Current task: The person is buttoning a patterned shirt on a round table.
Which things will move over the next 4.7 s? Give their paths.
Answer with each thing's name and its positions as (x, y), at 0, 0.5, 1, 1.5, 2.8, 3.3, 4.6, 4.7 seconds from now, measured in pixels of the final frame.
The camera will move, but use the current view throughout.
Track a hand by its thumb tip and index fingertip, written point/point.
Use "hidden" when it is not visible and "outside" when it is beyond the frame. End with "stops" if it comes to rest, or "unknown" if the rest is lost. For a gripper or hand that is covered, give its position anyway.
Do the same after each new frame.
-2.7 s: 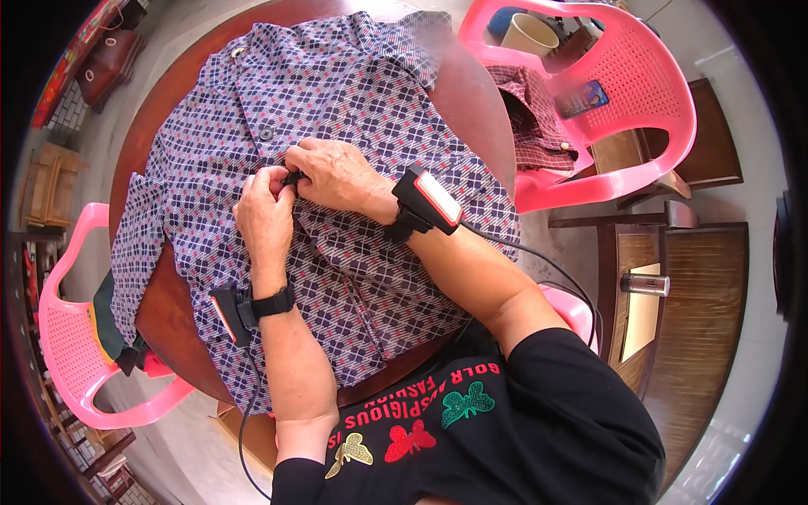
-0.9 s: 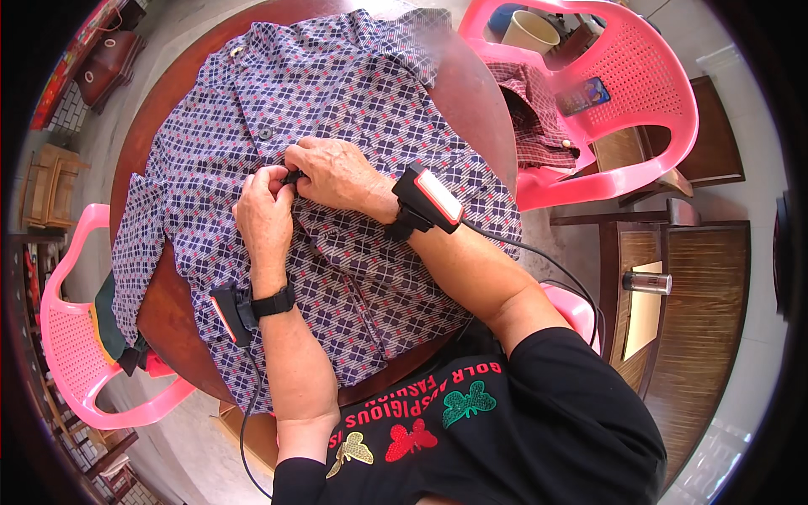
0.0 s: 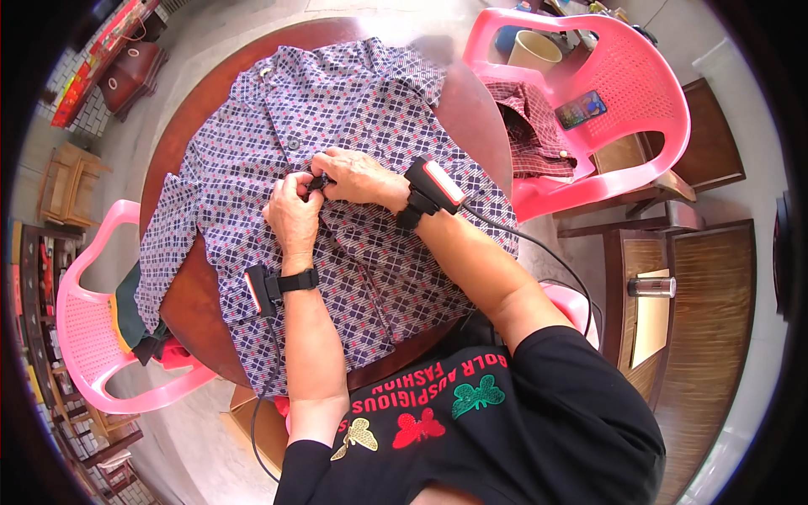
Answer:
left hand: (316, 192)/(308, 179) (317, 185)/(305, 176) (310, 184)/(301, 178) (270, 203)/(270, 192) (330, 247)/(326, 231) (341, 233)/(329, 226) (332, 225)/(326, 221) (329, 226)/(325, 224)
right hand: (328, 190)/(319, 174) (353, 216)/(335, 193) (412, 252)/(399, 239) (418, 250)/(400, 235) (349, 230)/(345, 220) (360, 217)/(353, 207) (345, 231)/(346, 224) (343, 232)/(345, 226)

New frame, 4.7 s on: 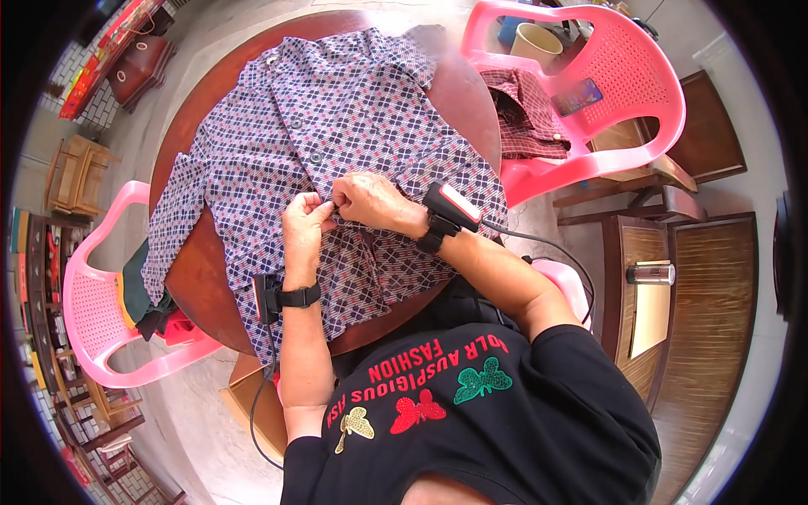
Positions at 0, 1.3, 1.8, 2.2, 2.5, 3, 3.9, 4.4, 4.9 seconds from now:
navy patterned button-up shirt: (318, 164) (322, 165) (320, 166) (320, 165) (321, 166) (321, 165) (322, 166) (320, 181) (316, 174)
left hand: (329, 199)/(325, 197) (326, 205)/(317, 197) (329, 210)/(323, 198) (335, 215)/(329, 197) (339, 214)/(330, 194) (337, 214)/(330, 198) (318, 234)/(293, 206) (261, 248)/(237, 230) (379, 286)/(367, 272)
right hand: (341, 204)/(343, 199) (344, 211)/(342, 200) (338, 200)/(341, 197) (335, 199)/(344, 195) (336, 201)/(347, 198) (343, 207)/(342, 194) (360, 226)/(343, 198) (439, 174)/(428, 142) (402, 272)/(381, 246)

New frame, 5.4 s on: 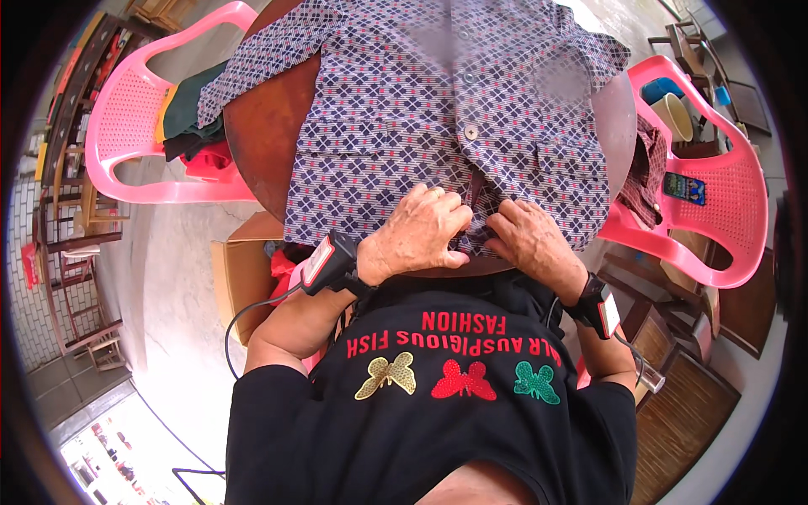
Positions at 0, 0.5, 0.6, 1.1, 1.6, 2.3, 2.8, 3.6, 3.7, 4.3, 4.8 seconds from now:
navy patterned button-up shirt: (462, 91) (463, 90) (463, 90) (463, 89) (463, 90) (457, 88) (459, 89) (453, 91) (452, 91) (455, 76) (455, 76)
left hand: (461, 250)/(456, 227) (447, 185)/(443, 171) (454, 197)/(458, 177) (434, 222)/(453, 182) (297, 196)/(282, 176) (296, 211)/(285, 209) (296, 214)/(284, 214) (284, 208)/(273, 203) (283, 206)/(273, 199) (520, 75)/(527, 44) unknown
right hand: (494, 244)/(496, 228) (494, 273)/(487, 263) (490, 272)/(476, 256) (493, 224)/(484, 176) (585, 204)/(587, 168) (584, 225)/(602, 187) (592, 234)/(594, 217) (593, 243)/(602, 212) (596, 242)/(608, 211) (628, 118)/(644, 106) (613, 71)/(627, 52)

